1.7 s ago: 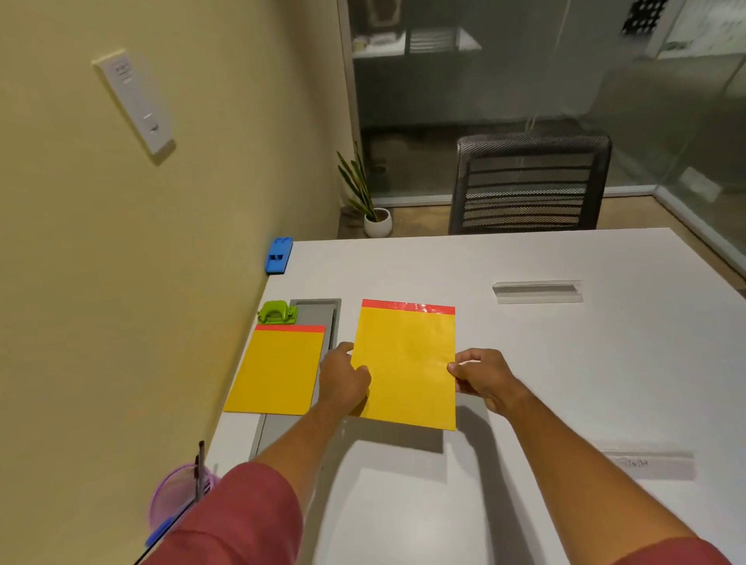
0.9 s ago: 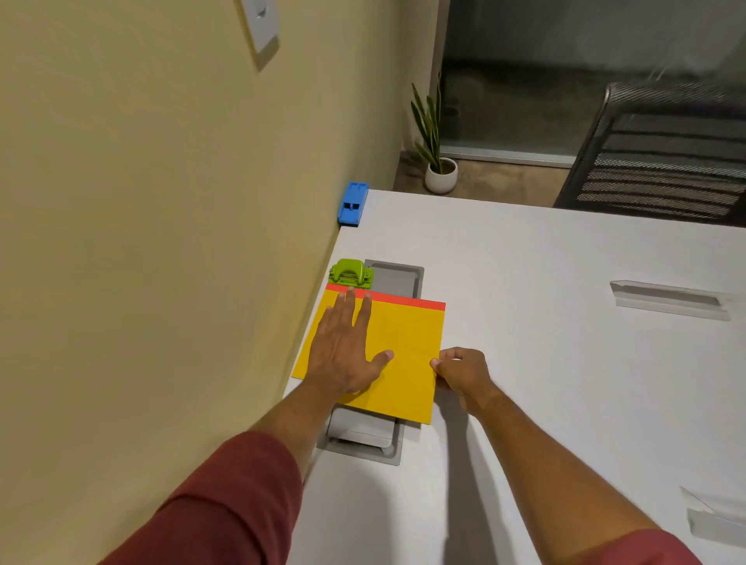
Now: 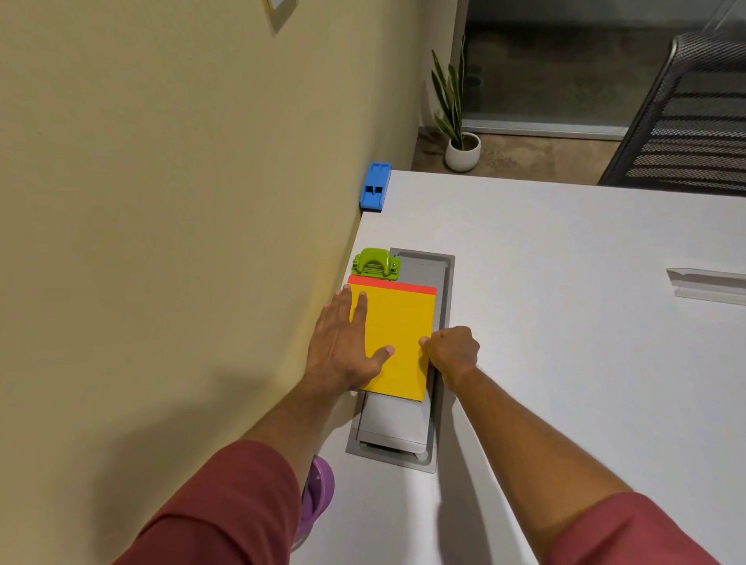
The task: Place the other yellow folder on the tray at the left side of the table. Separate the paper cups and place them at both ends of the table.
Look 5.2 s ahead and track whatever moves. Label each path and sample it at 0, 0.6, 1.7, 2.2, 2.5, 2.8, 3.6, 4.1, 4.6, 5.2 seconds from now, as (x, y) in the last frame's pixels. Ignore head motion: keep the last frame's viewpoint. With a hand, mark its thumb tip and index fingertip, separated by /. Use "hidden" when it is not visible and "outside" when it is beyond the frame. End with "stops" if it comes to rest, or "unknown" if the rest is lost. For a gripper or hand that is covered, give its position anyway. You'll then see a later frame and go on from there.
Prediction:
left hand: (392, 342)/(359, 286) (384, 343)/(356, 286) (400, 429)/(351, 348) outside/(284, 559) outside outside outside outside outside outside/(690, 537)
right hand: (420, 337)/(431, 342) (420, 342)/(427, 353) (418, 439)/(461, 361) outside/(422, 520) outside outside outside outside outside outside

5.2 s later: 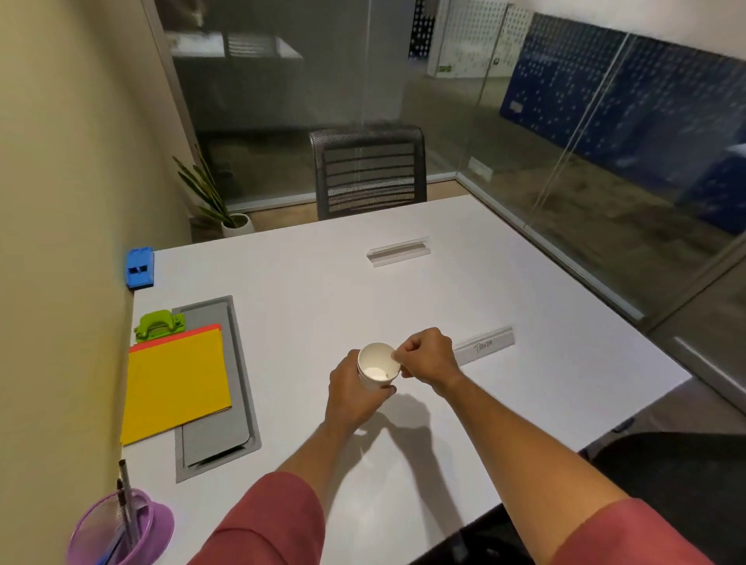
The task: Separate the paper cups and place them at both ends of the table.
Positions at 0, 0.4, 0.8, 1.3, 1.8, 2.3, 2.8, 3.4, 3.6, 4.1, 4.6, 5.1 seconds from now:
white paper cup: (379, 362) (416, 346) (454, 315) (524, 296) (542, 317) stops
white paper cup: (378, 372) (411, 353) (436, 332) (454, 320) (451, 315) (454, 315) (458, 306) (484, 302) (504, 311) (614, 356) outside outside
left hand: (394, 391)/(373, 362) (426, 376)/(407, 354) (442, 358)/(423, 335) (455, 346)/(435, 324) (451, 341)/(430, 319) (453, 341)/(433, 319) (456, 332)/(436, 311) (494, 326)/(466, 306) (513, 340)/(485, 311) (603, 383)/(580, 334) outside outside
right hand: (402, 359)/(404, 366) (436, 343)/(439, 348) (478, 313)/(480, 317) (548, 297)/(550, 298) (560, 314)/(563, 318) (559, 318)/(560, 322) (547, 302)/(558, 305) (488, 315)/(503, 304) (488, 326)/(500, 313) (578, 353)/(606, 338) outside outside

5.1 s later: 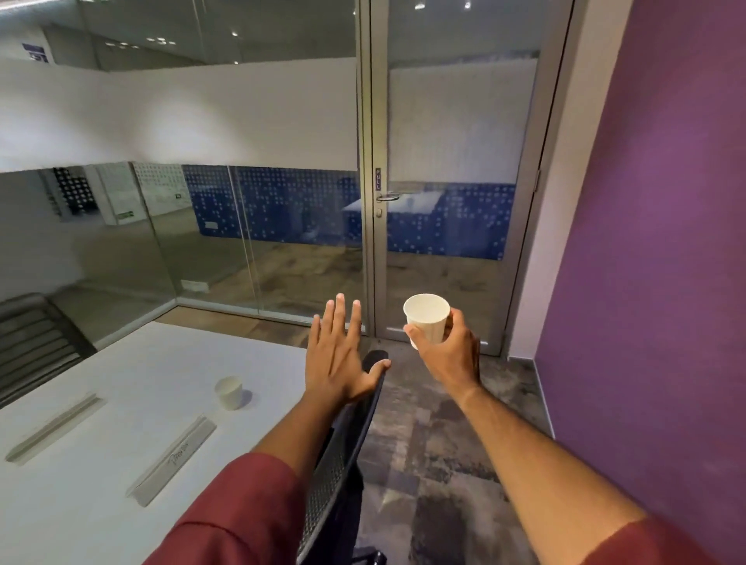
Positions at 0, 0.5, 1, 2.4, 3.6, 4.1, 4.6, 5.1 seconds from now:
white paper cup: (427, 318) (445, 266) (441, 242) (339, 205) (181, 205) (107, 216) (35, 222) outside
left hand: (392, 352)/(356, 296) (413, 287)/(383, 245) (416, 260)/(392, 225) (329, 214)/(308, 196) (178, 215)/(150, 201) (110, 228)/(78, 215) (44, 234)/(8, 220) outside
right hand: (409, 324)/(440, 313) (428, 270)/(456, 262) (429, 244)/(447, 239) (333, 207)/(339, 204) (178, 208)/(180, 205) (108, 218)/(105, 215) (36, 224)/(28, 220) outside

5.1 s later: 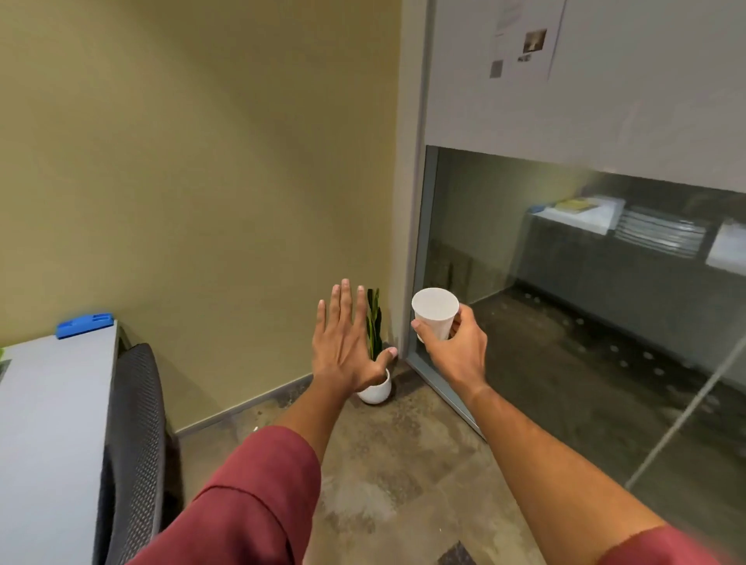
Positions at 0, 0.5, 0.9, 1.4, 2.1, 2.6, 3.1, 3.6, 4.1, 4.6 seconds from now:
white paper cup: (435, 312) (366, 262) (318, 241) (224, 231) (83, 260) (0, 304) outside outside outside outside
left hand: (395, 345)/(356, 285) (344, 284)/(304, 247) (300, 264)/(257, 234) (212, 254)/(161, 232) (82, 286)/(10, 274) (20, 326)/outside outside outside outside outside
right hand: (415, 322)/(447, 305) (352, 267)/(369, 256) (307, 248)/(318, 240) (217, 240)/(226, 231) (77, 271)/(79, 261) (7, 314)/outside outside outside outside outside

